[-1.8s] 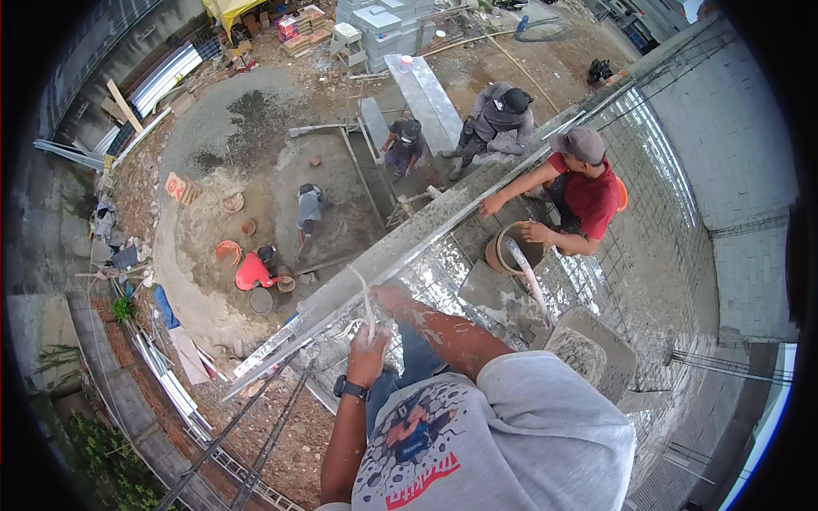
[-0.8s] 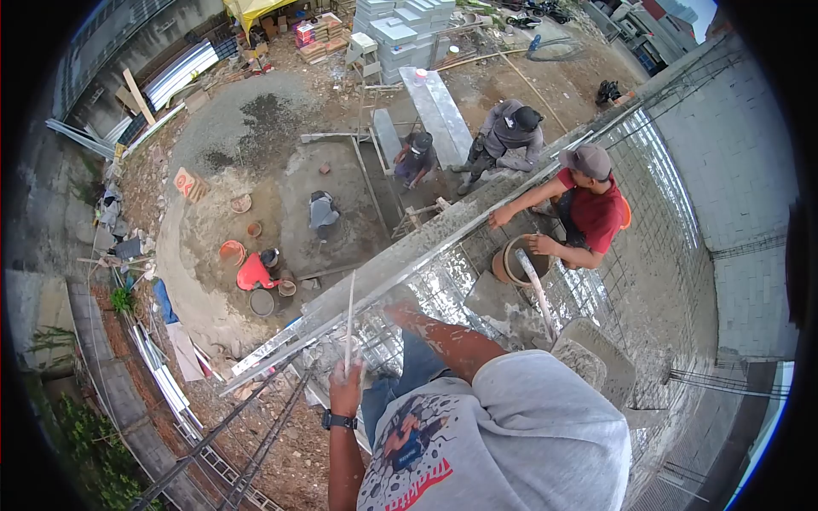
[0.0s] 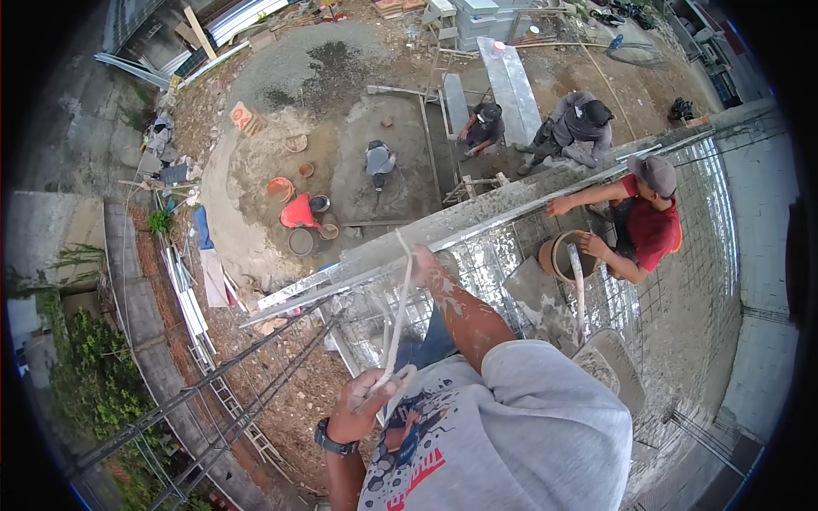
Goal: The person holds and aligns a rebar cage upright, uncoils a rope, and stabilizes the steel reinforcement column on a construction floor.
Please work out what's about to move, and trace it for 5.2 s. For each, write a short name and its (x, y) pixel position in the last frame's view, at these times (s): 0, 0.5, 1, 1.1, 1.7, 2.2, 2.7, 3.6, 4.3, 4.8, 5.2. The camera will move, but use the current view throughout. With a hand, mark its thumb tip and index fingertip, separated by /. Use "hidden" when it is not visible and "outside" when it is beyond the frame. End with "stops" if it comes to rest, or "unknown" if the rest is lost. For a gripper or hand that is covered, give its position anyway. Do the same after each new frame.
white rope with metal hooks: (389, 370) (357, 337) (354, 320) (357, 326) (345, 364) (354, 324) (363, 346) (262, 489) (269, 442) (308, 346) (306, 352)
left hand: (387, 389)/(395, 381) (332, 338)/(348, 335) (338, 332)/(344, 320) (350, 349)/(356, 337) (320, 382)/(327, 376) (331, 324)/(336, 318) (364, 375)/(363, 364) outside (245, 452)/(254, 456) (268, 371)/(291, 350) (254, 374)/(276, 344)
right hand: (412, 242)/(408, 252) (363, 298)/(367, 297) (394, 269)/(395, 285) (395, 262)/(394, 277) (373, 216)/(369, 227) (365, 367)/(369, 362) (384, 284)/(385, 294) (411, 232)/(398, 246) (490, 203)/(481, 212) (426, 229)/(386, 253) (409, 242)/(370, 270)

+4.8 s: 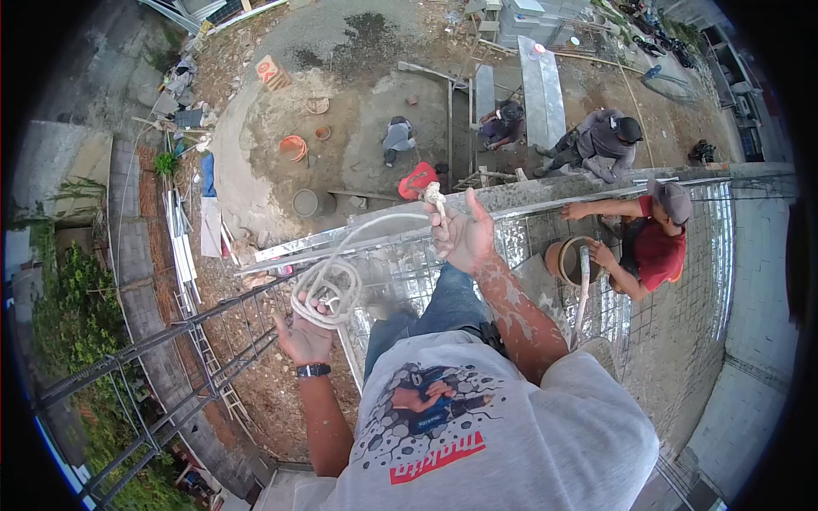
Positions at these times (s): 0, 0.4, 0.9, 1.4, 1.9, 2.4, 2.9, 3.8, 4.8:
white rope with metal hooks: (327, 291) (334, 294) (339, 300) (365, 327) (290, 372) (265, 404) (288, 401) (234, 432) outside
left hand: (274, 315)/(303, 296) (259, 315)/(291, 285) (264, 313)/(296, 283) (344, 300)/(358, 289) (311, 350)/(304, 331) (234, 398)/(242, 352) (221, 372)/(250, 323) (224, 424)/(236, 390) (151, 455)/(145, 437)
right hand: (476, 189)/(430, 207) (460, 197)/(414, 219) (444, 204)/(415, 224) (356, 327)/(361, 292) (317, 383)/(321, 336) (304, 337)/(290, 324) (476, 289)/(451, 278) (285, 337)/(302, 312) unknown

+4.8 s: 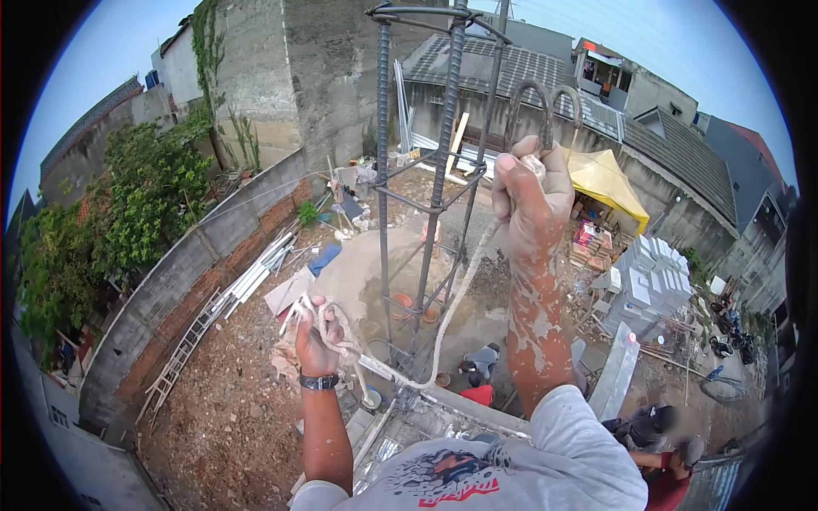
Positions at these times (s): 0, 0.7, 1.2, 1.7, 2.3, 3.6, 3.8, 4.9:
white rope with metal hooks: (343, 339) (302, 363) (255, 317) (287, 328) (347, 243) (430, 260) (426, 247) (426, 247)
left hand: (302, 313)/(319, 301) (276, 318)/(280, 295) (251, 315)/(231, 299) (286, 305)/(297, 285) (323, 179)/(344, 173) (365, 302)/(395, 295) (367, 317)/(392, 327) (464, 348)/(421, 323)
right hand: (507, 164)/(521, 155) (285, 329)/(281, 312) (281, 305)/(286, 302) (294, 315)/(294, 304) (377, 375)/(370, 357) (462, 275)/(443, 291) (468, 276)/(449, 298) (565, 455)/(567, 457)

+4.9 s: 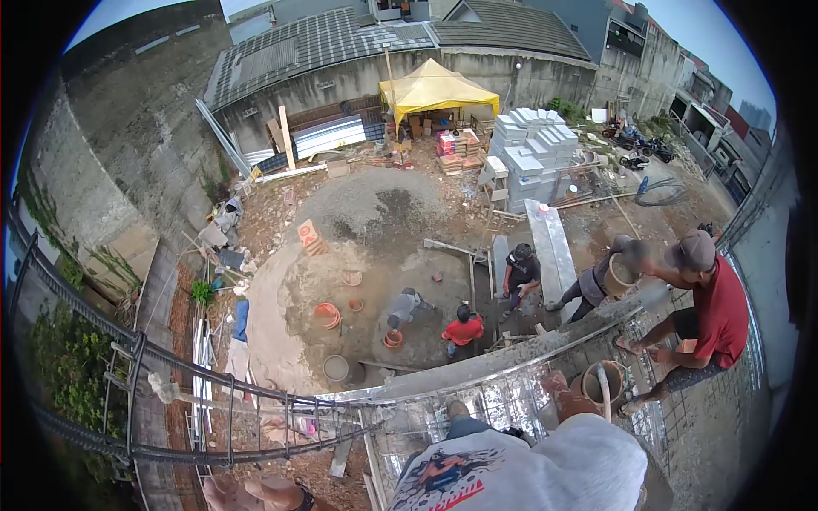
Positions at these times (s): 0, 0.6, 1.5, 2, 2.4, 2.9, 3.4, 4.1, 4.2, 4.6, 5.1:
left hand: (255, 490)/(213, 483) (342, 411)/(328, 402) (364, 437)/(339, 421) (362, 436)/(337, 420) (361, 433)/(337, 420) (354, 430)/(333, 418) (353, 427)/(332, 421) (340, 410)/(326, 401) stops
right hand: (540, 383)/(544, 382) (438, 397)/(448, 393) (263, 387)/(272, 403) (263, 388)/(274, 401) (262, 386)/(274, 398) (262, 389)/(273, 400) (261, 389)/(269, 395) (262, 397)/(268, 397) (262, 393)/(267, 393) stops

